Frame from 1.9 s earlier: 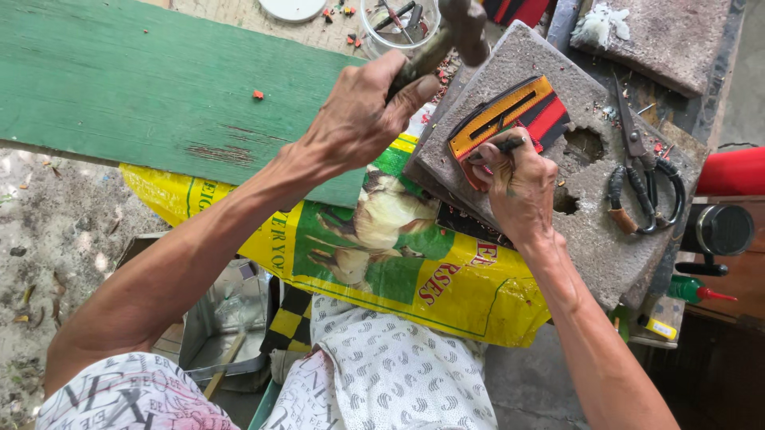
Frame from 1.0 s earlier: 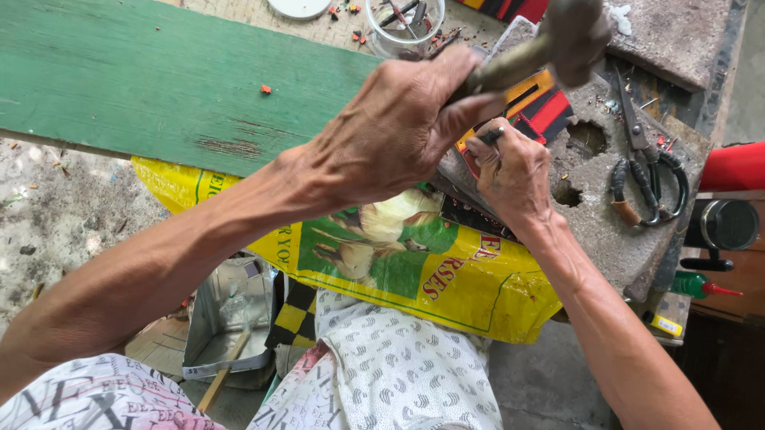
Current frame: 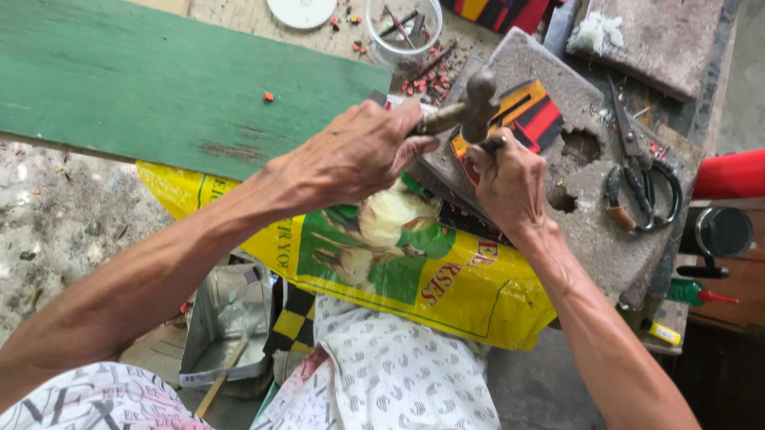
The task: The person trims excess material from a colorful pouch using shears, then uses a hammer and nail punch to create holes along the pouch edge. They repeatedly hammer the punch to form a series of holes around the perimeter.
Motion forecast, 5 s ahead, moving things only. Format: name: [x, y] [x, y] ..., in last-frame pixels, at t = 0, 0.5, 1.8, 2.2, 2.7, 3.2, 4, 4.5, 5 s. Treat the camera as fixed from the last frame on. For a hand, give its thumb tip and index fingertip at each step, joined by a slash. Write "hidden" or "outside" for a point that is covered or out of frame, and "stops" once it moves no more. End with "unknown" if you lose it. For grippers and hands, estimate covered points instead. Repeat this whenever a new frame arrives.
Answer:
ball-peen hammer with wooden handle: [442, 118] [441, 114] [469, 40] [450, 106] [477, 78] [471, 49] [504, 97] [465, 144] [498, 90]
dark metal nail punch: [490, 145] [496, 143] [482, 152] [518, 152] [519, 156] [501, 147] [488, 147] [505, 158] [522, 169]
colorful patchwork zipper pouch: [512, 124] [512, 124] [512, 124] [512, 124] [518, 120] [523, 123] [523, 123] [523, 123] [521, 137]
left hand: [431, 144]/[405, 131] [431, 139]/[405, 123] [475, 107]/[467, 105] [441, 138]/[433, 128] [467, 150]/[466, 96] [452, 99]/[456, 73] [483, 138]/[451, 129] [440, 165]/[427, 149] [475, 128]/[477, 105]
right hand: [473, 142]/[486, 146] [483, 145]/[489, 151] [466, 156]/[476, 158] [501, 146]/[504, 160] [515, 146]/[512, 153] [486, 147]/[486, 151] [473, 154]/[476, 149] [473, 164]/[472, 152] [518, 161]/[511, 167]

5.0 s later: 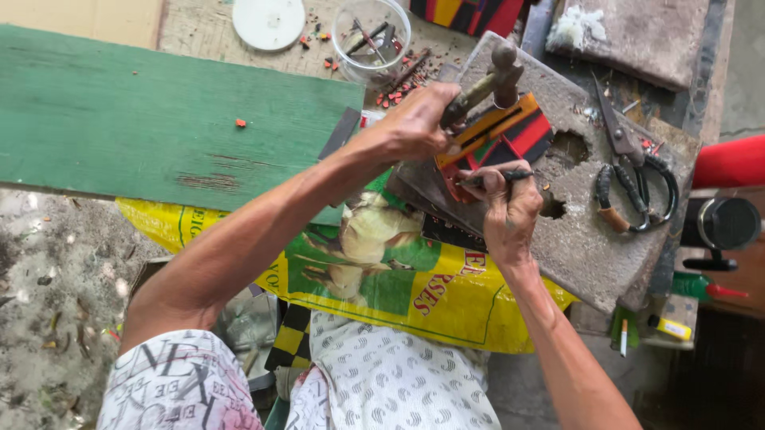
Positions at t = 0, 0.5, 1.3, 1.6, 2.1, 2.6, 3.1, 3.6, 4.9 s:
ball-peen hammer with wooden handle: [470, 98] [460, 93] [463, 95] [463, 95] [464, 82] [495, 113] [471, 144] [541, 82] [425, 132]
dark metal nail punch: [497, 177] [535, 178] [489, 160] [487, 160] [485, 162] [485, 160] [484, 163] hidden [500, 159]
colorful patchwork zipper pouch: [496, 143] [488, 119] [483, 118] [482, 119] [482, 119] [476, 112] stops
left hand: [451, 137]/[451, 114] [441, 128]/[442, 101] [435, 128]/[444, 101] [433, 130]/[445, 100] [438, 114]/[440, 83] [482, 151]/[451, 143] [467, 162]/[438, 154] [523, 135]/[490, 119] [415, 149]/[395, 143]
right hand: [492, 169]/[487, 175] [540, 164]/[533, 166] [478, 158]/[480, 160] [476, 156]/[477, 160] [464, 160]/[473, 164] [462, 161]/[473, 165] [463, 161]/[470, 159] [466, 165]/[471, 160] [492, 151]/[491, 156]

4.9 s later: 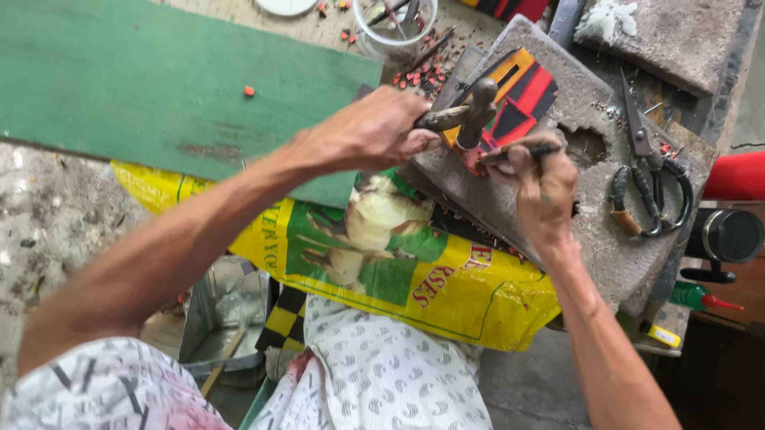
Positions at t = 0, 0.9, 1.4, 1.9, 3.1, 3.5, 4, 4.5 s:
ball-peen hammer with wooden handle: [445, 118] [475, 77] [484, 89] [484, 109] [439, 87] [473, 125] [483, 116] [528, 54]
dark metal nail punch: [521, 153] [537, 156] [505, 150] [507, 152] [498, 146] [493, 148] stops
left hand: [433, 136]/[412, 128] [456, 134]/[459, 93] [454, 143]/[459, 93] [456, 141]/[462, 101] [451, 120]/[421, 104] [467, 158]/[437, 139] [473, 150]/[439, 138] [503, 122]/[479, 104]
right hand: [514, 143]/[512, 149] [533, 147]/[529, 148] [495, 149]/[495, 150] [495, 148]/[494, 151] [476, 145]/[487, 150] [470, 148]/[480, 151] stops

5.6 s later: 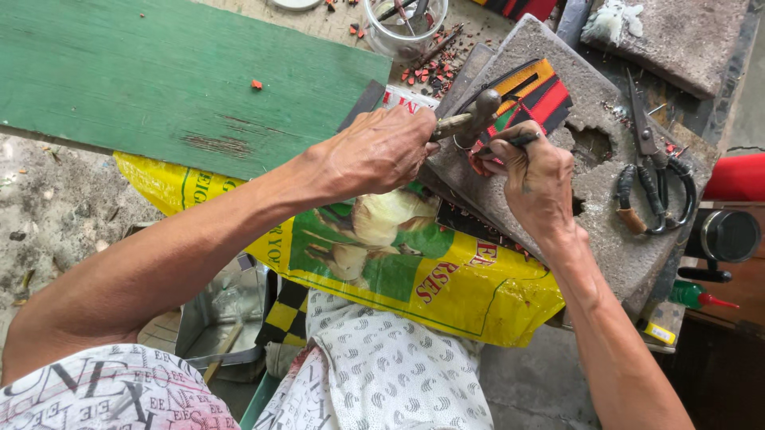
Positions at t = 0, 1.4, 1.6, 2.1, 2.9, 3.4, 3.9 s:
ball-peen hammer with wooden handle: [449, 125] [477, 127] [514, 68] [522, 65] [457, 110] [508, 111] [370, 128]
dark metal nail punch: [507, 142] [489, 145] [491, 141] [493, 140] [509, 143] [502, 146] [520, 140]
left hand: [429, 150]/[417, 127] [467, 145]/[445, 125] [490, 121]/[454, 100] [502, 117]/[475, 99] [442, 137]/[419, 120] [498, 135]/[467, 116] [380, 150]/[366, 134]
right hand: [498, 140]/[497, 144] [486, 147]/[481, 130] [477, 143]/[488, 147] [484, 142]/[484, 129] [496, 141]/[499, 153] [482, 145]/[489, 147] [512, 132]/[513, 151]

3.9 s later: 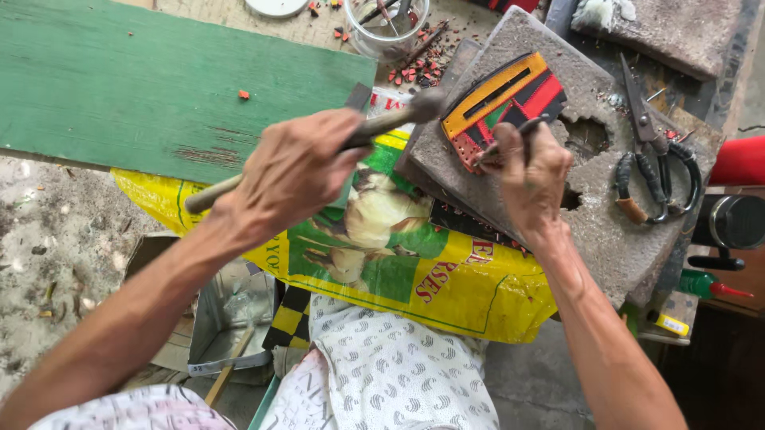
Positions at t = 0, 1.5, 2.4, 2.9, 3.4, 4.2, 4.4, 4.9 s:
ball-peen hammer with wooden handle: [359, 133] [267, 147] stops
dark metal nail punch: [512, 137] [513, 156] hidden hidden hidden [548, 170] [529, 140] [516, 139]
colorful patchwork zipper pouch: [502, 107] [519, 113] [546, 122] [531, 123] [529, 126] [526, 122] [523, 115] [523, 115]
left hand: [366, 154]/[352, 139] [448, 111]/[449, 84] [456, 100]/[490, 80] [430, 107]/[448, 98] [475, 150]/[456, 125] [476, 144]/[467, 99] stops
right hand: [502, 130]/[506, 149] [507, 153]/[504, 152] [572, 134]/[580, 124] [551, 137]/[568, 126] [545, 134]/[567, 126] [579, 132]/[556, 144] [523, 137]/[528, 128] [499, 141]/[506, 132]

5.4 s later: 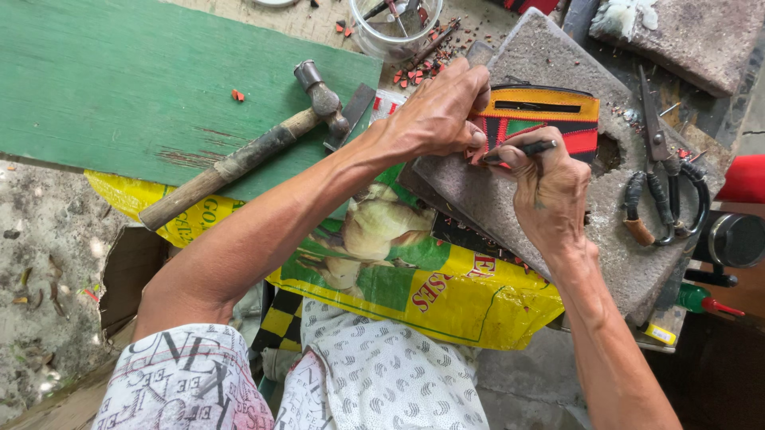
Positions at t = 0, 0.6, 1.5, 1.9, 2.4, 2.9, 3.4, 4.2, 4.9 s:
ball-peen hammer with wooden handle: [262, 147] [262, 147] [496, 121] [557, 87] [562, 43] [446, 127] [449, 116] [476, 85] [509, 121]
dark metal nail punch: [519, 152] [512, 158] [499, 150] [498, 148] [500, 147] [510, 143] [532, 130] [516, 134] [505, 142]
left hand: [477, 143]/[472, 102] [436, 128]/[437, 84] [486, 160]/[465, 133] [523, 149]/[478, 130] [548, 125]/[516, 107] [436, 147]/[413, 135] [433, 142]/[416, 126] [466, 112]/[434, 101] [493, 145]/[462, 134]
right hand: [506, 143]/[511, 146] [488, 152]/[504, 153] [482, 151]/[487, 151] [484, 152]/[487, 143] [484, 149]/[488, 151] [492, 141]/[503, 141] [516, 125]/[514, 130] [493, 132]/[503, 139] [483, 138]/[496, 146]

